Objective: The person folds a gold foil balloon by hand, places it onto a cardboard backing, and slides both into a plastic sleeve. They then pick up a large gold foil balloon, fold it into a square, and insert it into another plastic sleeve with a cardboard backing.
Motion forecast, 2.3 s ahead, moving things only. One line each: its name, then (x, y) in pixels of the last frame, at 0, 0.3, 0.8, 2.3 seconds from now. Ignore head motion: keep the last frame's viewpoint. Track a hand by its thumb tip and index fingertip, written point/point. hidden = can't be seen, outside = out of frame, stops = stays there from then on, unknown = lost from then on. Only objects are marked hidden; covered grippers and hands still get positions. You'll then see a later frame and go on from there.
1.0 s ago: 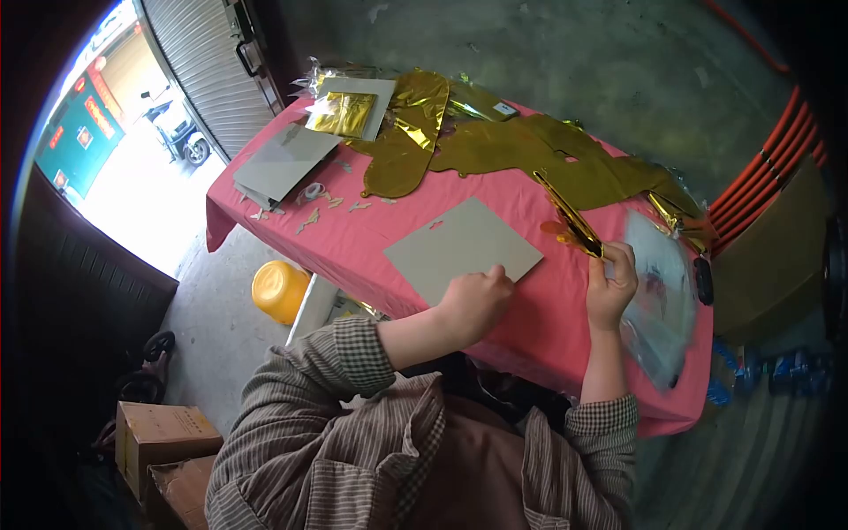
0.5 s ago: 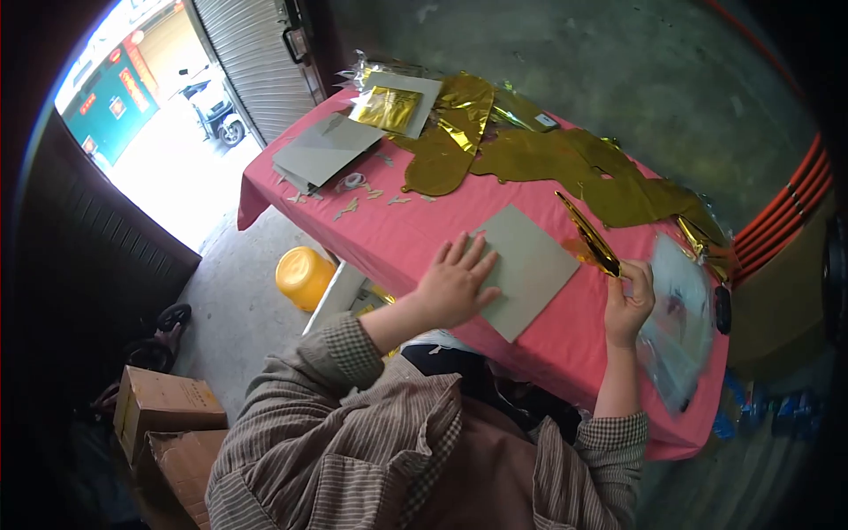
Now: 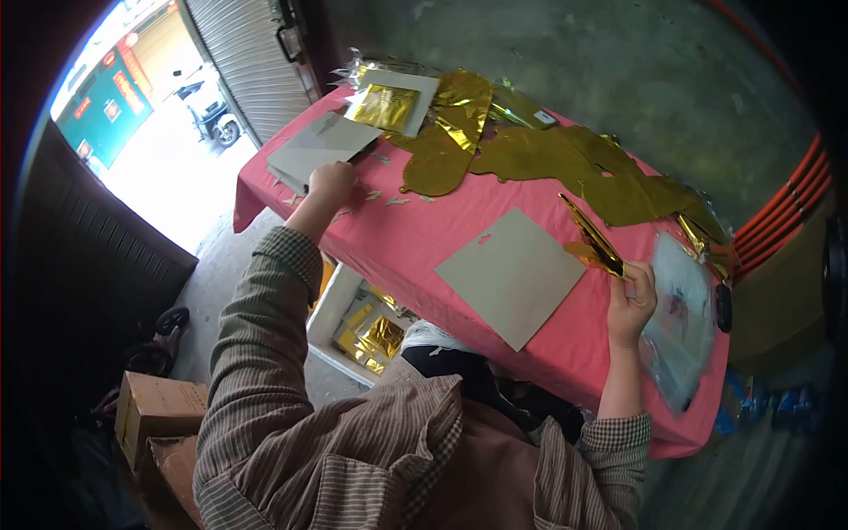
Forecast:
folded gold foil balloon: (594, 238) (596, 235) (573, 244) (524, 276)
small white ribbon coil: (396, 179) (427, 179) (534, 276) hidden
left hand: (349, 179)/(345, 182) (421, 178)/(414, 177) (485, 244)/(491, 231) (507, 313)/(534, 288)
right hand: (615, 268)/(618, 267) (619, 268)/(621, 264) (601, 270)/(605, 260) (536, 293)/(559, 262)

